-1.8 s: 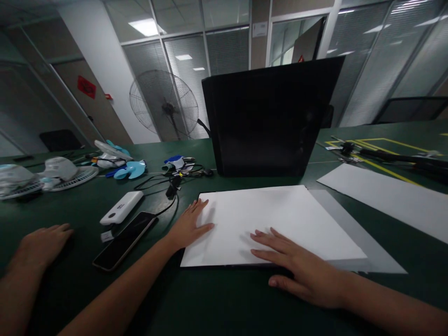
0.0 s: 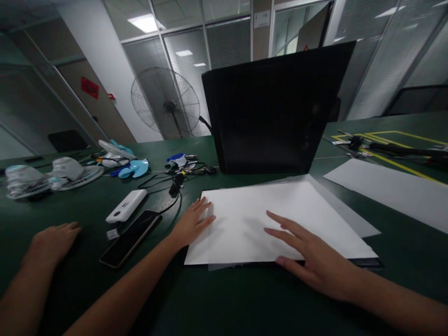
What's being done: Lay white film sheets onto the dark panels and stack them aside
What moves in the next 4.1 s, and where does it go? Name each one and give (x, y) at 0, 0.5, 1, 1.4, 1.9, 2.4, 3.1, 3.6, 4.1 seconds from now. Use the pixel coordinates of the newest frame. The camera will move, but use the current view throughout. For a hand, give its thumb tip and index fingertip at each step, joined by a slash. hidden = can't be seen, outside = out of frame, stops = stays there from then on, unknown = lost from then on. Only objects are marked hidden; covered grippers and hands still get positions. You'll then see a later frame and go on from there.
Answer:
dark glossy panel: (365, 262) (365, 262) (365, 262) (365, 262) (365, 262) hidden hidden hidden (276, 263)
translucent white film sheet: (283, 219) (267, 219) (269, 223) (264, 223) (269, 223) stops
translucent white film sheet: (395, 189) (395, 189) (395, 189) (395, 189) (396, 186) (353, 227) (270, 222) stops
left hand: (214, 217)/(211, 204) (203, 214)/(211, 204) (205, 215)/(210, 205) (205, 215)/(210, 205) (207, 216)/(210, 205) (208, 213)/(211, 205) (203, 216)/(210, 203) (206, 215)/(212, 203) (206, 212)/(210, 203)
right hand: (281, 262)/(265, 230) (291, 234)/(288, 212) (289, 272)/(269, 234) (296, 242)/(280, 216) (360, 192)/(367, 197) (292, 242)/(287, 233) (285, 258)/(272, 225) (283, 273)/(268, 226) (289, 272)/(278, 267)

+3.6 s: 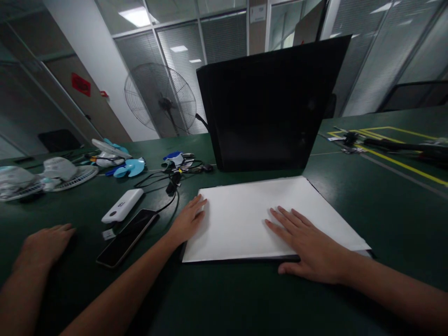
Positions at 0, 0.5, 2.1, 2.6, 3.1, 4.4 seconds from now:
dark glossy panel: hidden (273, 259) hidden hidden (330, 244) (247, 226)
translucent white film sheet: (266, 218) (266, 218) hidden hidden (391, 198) (328, 218)
left hand: (204, 213)/(209, 201) (204, 209)/(208, 201) (205, 215)/(208, 205) (204, 215)/(208, 205) (200, 205)/(205, 198) (207, 210)/(210, 200)
right hand: (280, 268)/(265, 222) (286, 266)/(275, 262) unknown

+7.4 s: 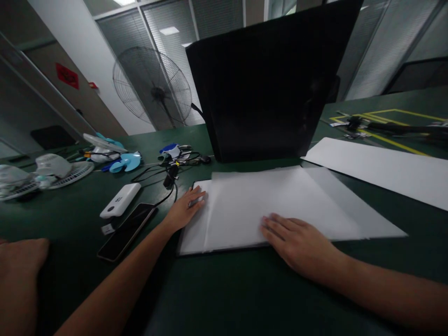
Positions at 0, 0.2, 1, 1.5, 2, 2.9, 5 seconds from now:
opaque white sheet: (389, 170) (389, 170) (389, 170) (385, 164) (361, 195) (261, 209) hidden
translucent white film sheet: (290, 205) (262, 211) (264, 212) (246, 218) (246, 218) hidden hidden
left hand: (204, 201)/(205, 193) (204, 202)/(202, 190) (204, 203)/(188, 181) (201, 205)/(203, 194) stops
right hand: (277, 241)/(262, 230) (264, 263)/(245, 237) (269, 253)/(251, 227) (346, 172)/(348, 167) (324, 207)/(325, 210) (272, 252)/(256, 231) unknown

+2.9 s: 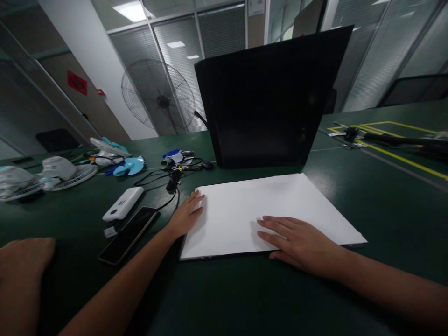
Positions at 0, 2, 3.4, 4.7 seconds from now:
opaque white sheet: (262, 213) hidden (393, 173) (266, 204)
left hand: (202, 208)/(204, 197) (211, 212)/(207, 199) (209, 209)/(202, 196) (210, 209)/(207, 200)

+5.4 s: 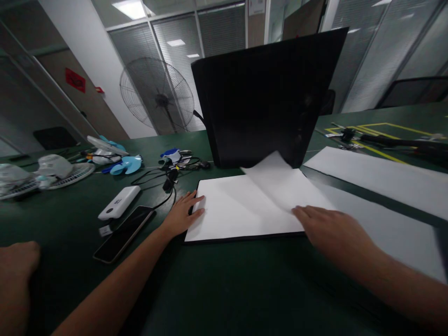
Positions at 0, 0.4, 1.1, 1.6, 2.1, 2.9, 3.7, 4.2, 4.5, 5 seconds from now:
translucent white film sheet: (343, 213) (266, 206) (260, 206) (260, 206) hidden hidden hidden hidden hidden hidden
translucent white film sheet: (385, 177) (385, 177) (353, 199) (333, 213) (273, 211) (258, 206) hidden hidden hidden hidden
translucent white film sheet: hidden hidden hidden (389, 181) (389, 181) (398, 195) (262, 205) (257, 205) stops
right hand: (308, 225)/(296, 215) (272, 242)/(257, 225) unknown

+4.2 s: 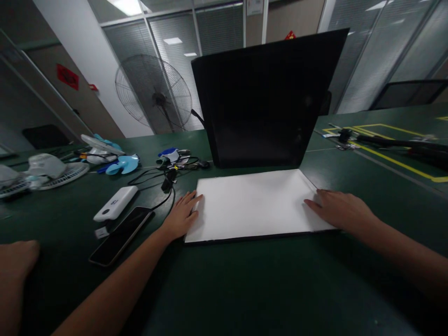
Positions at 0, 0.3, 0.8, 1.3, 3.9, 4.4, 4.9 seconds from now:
dark glossy panel: (259, 238) (259, 238) (259, 238) (256, 235) (310, 230) (265, 213) (265, 213)
translucent white film sheet: (259, 205) (257, 205) (258, 205) (258, 203) outside (417, 202) (378, 205)
left hand: (196, 211)/(202, 197) (201, 212)/(202, 197) (204, 212)/(204, 196) (195, 205)/(202, 196) (217, 264)/(245, 243) (222, 261)/(232, 231) (229, 247)/(235, 217)
right hand: (307, 199)/(318, 202) (306, 200)/(317, 188) (291, 243)/(274, 207) (298, 236)/(285, 231) (398, 215)/(396, 198) unknown

